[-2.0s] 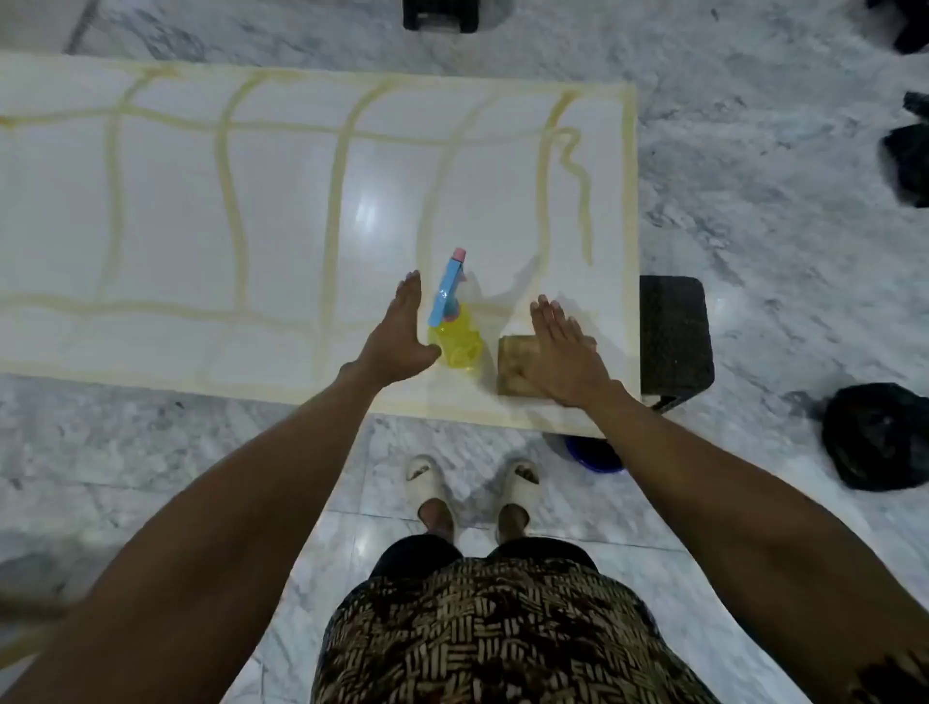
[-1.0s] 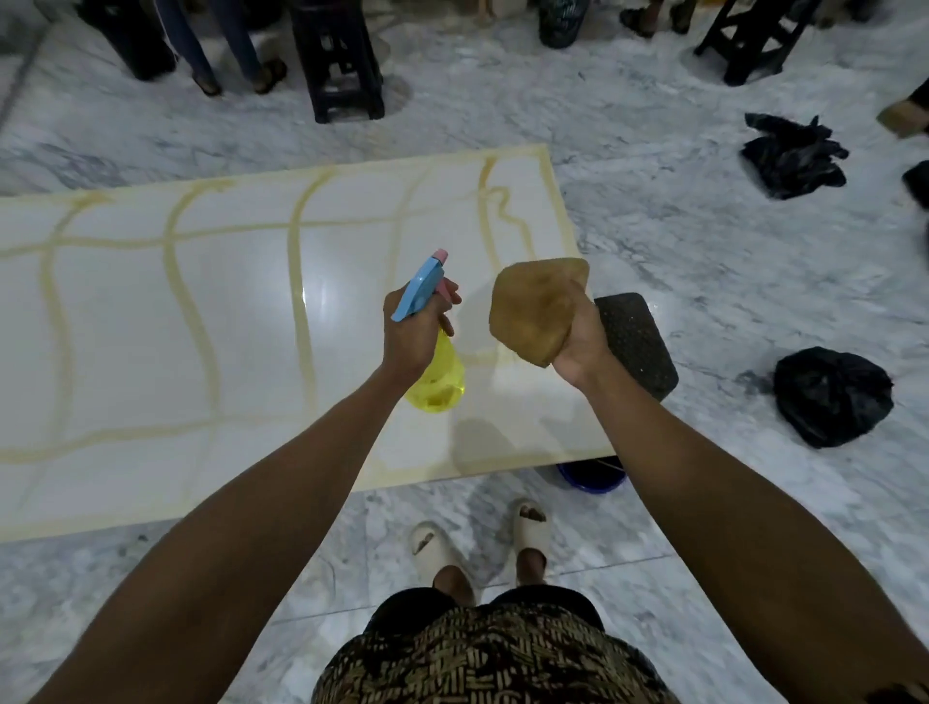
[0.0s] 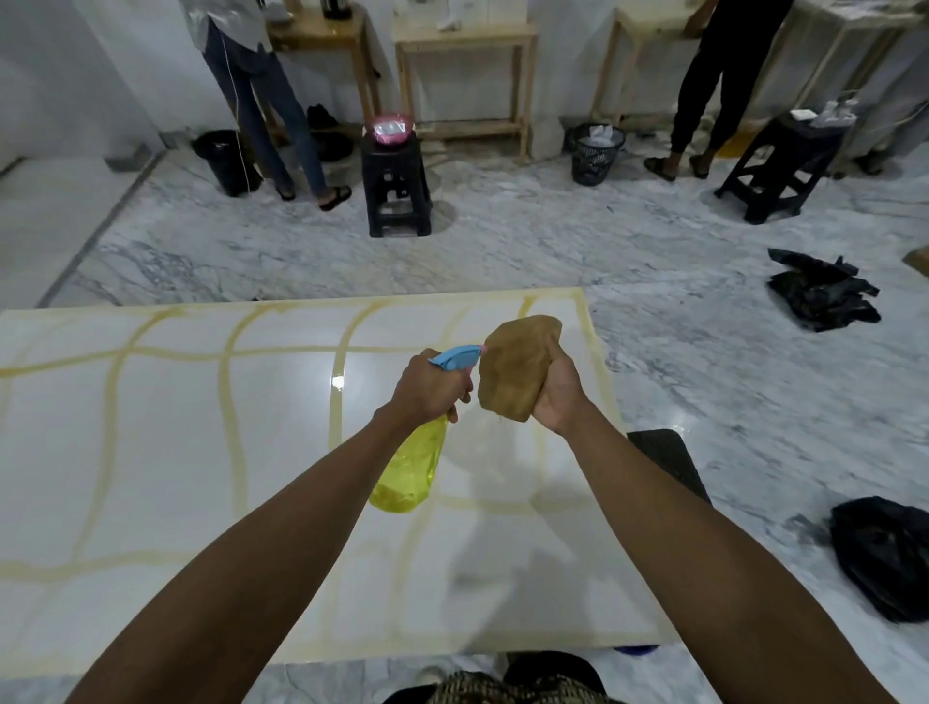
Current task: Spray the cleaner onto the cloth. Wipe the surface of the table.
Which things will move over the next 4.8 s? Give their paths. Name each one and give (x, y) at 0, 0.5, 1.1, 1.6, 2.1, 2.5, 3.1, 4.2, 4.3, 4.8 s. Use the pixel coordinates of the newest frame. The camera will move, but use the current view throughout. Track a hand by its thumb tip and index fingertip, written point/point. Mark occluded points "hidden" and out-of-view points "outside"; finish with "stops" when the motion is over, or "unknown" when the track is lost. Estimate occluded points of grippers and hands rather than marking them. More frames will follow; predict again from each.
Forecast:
yellow spray bottle with blue trigger: (417, 438) (458, 402) (470, 406) (486, 391) (473, 361) (464, 384) (476, 429) (465, 643) (458, 646) (419, 590)
folded brown cloth: (517, 367) (539, 341) (553, 339) (579, 359) (539, 297) (535, 310) (550, 363) (585, 576) (583, 587) (519, 512)
left hand: (467, 369)/(473, 377) (499, 343)/(501, 355) (509, 346)/(508, 363) (518, 325)/(530, 317) (496, 302)/(506, 293) (489, 323)/(492, 330) (508, 362)/(509, 371) (519, 551)/(537, 540) (513, 551)/(531, 539) (486, 496)/(468, 509)
right hand: (546, 330)/(508, 343) (570, 307)/(524, 322) (585, 307)/(540, 322) (590, 324)/(586, 345) (521, 304)/(519, 282) (522, 328)/(519, 305) (533, 383)/(531, 358) (558, 590)/(558, 553) (555, 597)/(557, 570) (533, 473)/(502, 473)

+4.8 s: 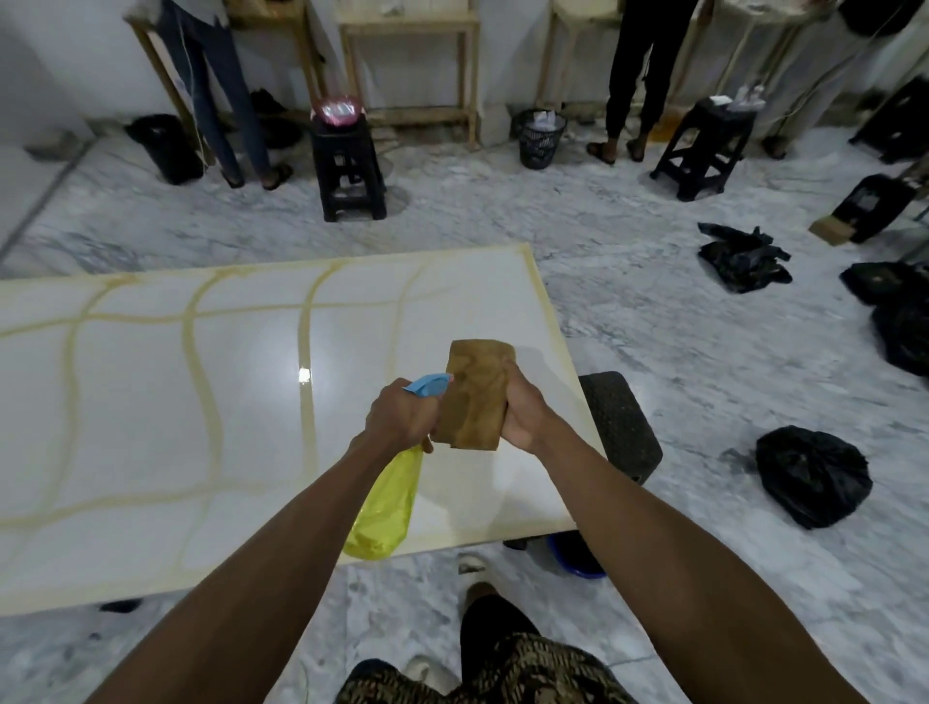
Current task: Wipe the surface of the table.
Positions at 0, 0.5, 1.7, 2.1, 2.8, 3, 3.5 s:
yellow spray bottle with blue trigger: (392, 479) (388, 355) (341, 421) (309, 498) (297, 318) (302, 317) (290, 362)
folded brown cloth: (473, 393) (480, 286) (473, 404) (422, 463) (426, 245) (420, 273) (408, 319)
left hand: (446, 390)/(431, 409) (421, 295)/(422, 302) (373, 353)/(386, 347) (346, 411)/(365, 397) (323, 260)/(334, 251) (325, 262)/(339, 251) (320, 304)/(331, 299)
right hand: (483, 355)/(459, 373) (486, 255)/(478, 276) (451, 418)/(452, 400) (423, 461)/(435, 475) (417, 242)/(427, 240) (398, 277)/(413, 264) (390, 332)/(395, 311)

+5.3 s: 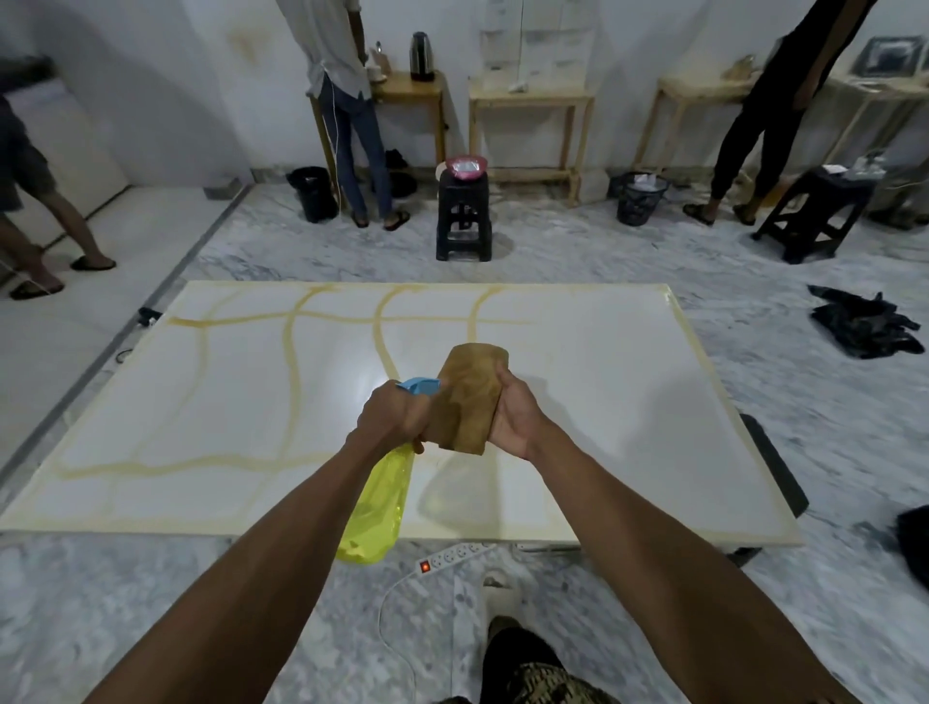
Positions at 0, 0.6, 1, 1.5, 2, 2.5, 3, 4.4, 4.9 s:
yellow spray bottle with blue trigger: (383, 482) (398, 409) (424, 323) (422, 331) (410, 364) (392, 455) (365, 464) (390, 359) (336, 461)
folded brown cloth: (467, 398) (470, 357) (544, 294) (523, 308) (503, 361) (496, 460) (455, 463) (479, 332) (441, 434)
left hand: (429, 399)/(424, 418) (447, 341)/(438, 353) (454, 276)/(466, 273) (449, 291)/(459, 287) (441, 319)/(447, 318) (432, 393)/(447, 385) (411, 394)/(419, 395) (415, 316)/(426, 312) (371, 403)/(385, 396)
right hand: (498, 360)/(455, 378) (495, 325)/(461, 341) (542, 271)/(535, 293) (502, 314)/(511, 302) (484, 379)/(486, 370) (469, 476)/(475, 456) (449, 461)/(448, 476) (460, 343)/(463, 330) (415, 449)/(420, 432)

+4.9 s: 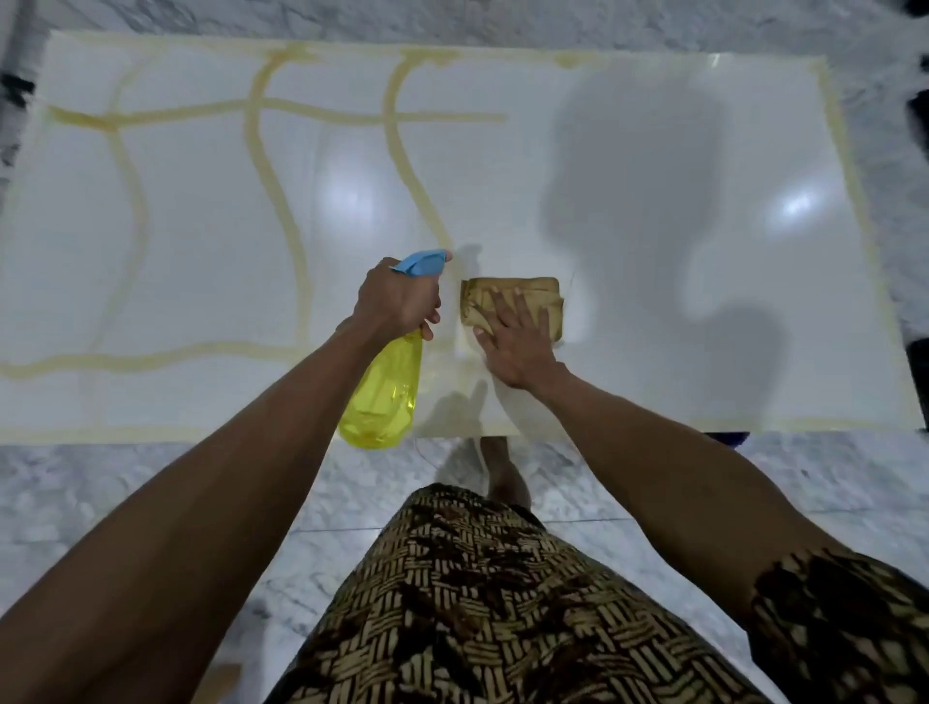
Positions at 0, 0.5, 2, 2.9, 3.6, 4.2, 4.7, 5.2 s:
yellow spray bottle with blue trigger: (389, 364) (318, 423) (327, 187) (280, 305) (273, 158) (261, 258) (249, 431) (158, 412)
folded brown cloth: (511, 309) (433, 366) (468, 156) (424, 336) (404, 83) (403, 202) (418, 382) (304, 345)
left hand: (429, 282)/(443, 267) (351, 332)/(380, 301) (369, 108)/(386, 102) (324, 217)/(347, 207) (297, 70)/(316, 49) (286, 171)/(309, 155) (289, 350)/(316, 328) (186, 310)/(222, 285)
right hand: (480, 330)/(479, 304) (433, 370)/(438, 376) (440, 187)/(447, 182) (410, 300)/(424, 327) (371, 97)/(380, 83) (373, 226)/(380, 205) (389, 409)/(391, 377) (285, 292)/(302, 312)

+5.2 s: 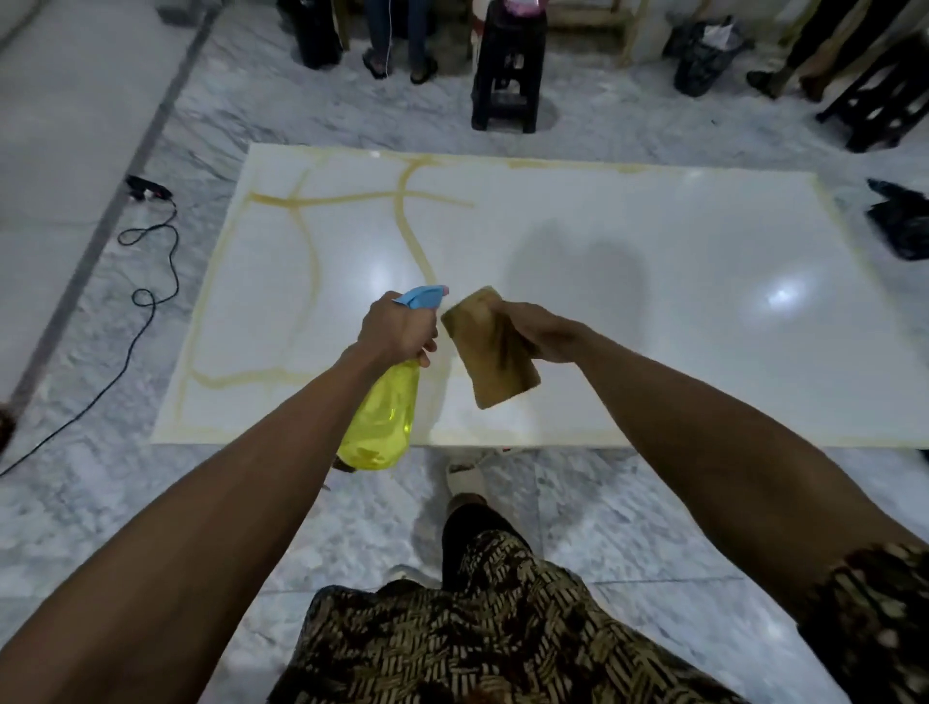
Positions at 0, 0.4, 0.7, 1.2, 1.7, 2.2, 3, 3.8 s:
yellow spray bottle with blue trigger: (386, 392) (367, 306) (365, 230) (359, 251) (340, 367) (317, 378) (246, 365) (319, 226)
folded brown cloth: (489, 347) (472, 245) (464, 133) (468, 217) (463, 359) (423, 361) (349, 288) (441, 130)
left hand: (425, 311)/(443, 297) (396, 232)/(414, 218) (389, 174)/(407, 156) (384, 199)/(398, 195) (377, 304)/(394, 300) (361, 301)/(386, 291) (299, 281)/(307, 292) (346, 173)/(364, 168)
right hand: (490, 303)/(482, 325) (476, 206)/(469, 228) (464, 132)/(464, 135) (446, 234)/(453, 218) (436, 383)/(443, 354) (434, 312)/(418, 332) (371, 248)/(342, 261) (444, 117)/(436, 140)

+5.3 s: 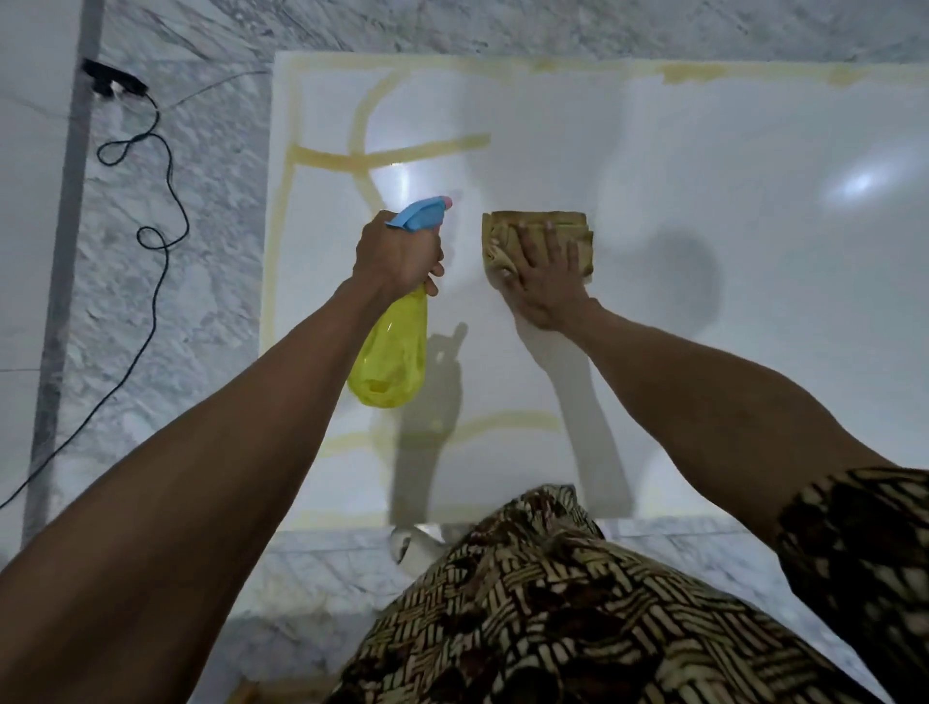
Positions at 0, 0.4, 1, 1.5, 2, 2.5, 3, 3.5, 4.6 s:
yellow spray bottle with blue trigger: (395, 321) (382, 534) (309, 496) (316, 258) (310, 283) (285, 460) (242, 403) (256, 236) (204, 565)
folded brown cloth: (537, 245) (537, 434) (456, 414) (463, 25) (462, 203) (436, 432) (424, 344) (390, 103) (381, 465)
left hand: (429, 227)/(447, 208) (425, 449)/(437, 431) (344, 413)/(372, 373) (340, 159)/(366, 132) (340, 191)/(360, 171) (321, 380)/(345, 358) (275, 309)/(305, 282) (268, 142)/(287, 107) (239, 474)/(264, 460)
right hand: (507, 275)/(516, 245) (503, 459)/(509, 414) (480, 367)/(449, 384) (463, 31)/(471, 38) (431, 233)/(442, 205) (399, 458)/(413, 417) (426, 291)/(418, 321) (358, 118)/(372, 98) (344, 497)/(351, 451)

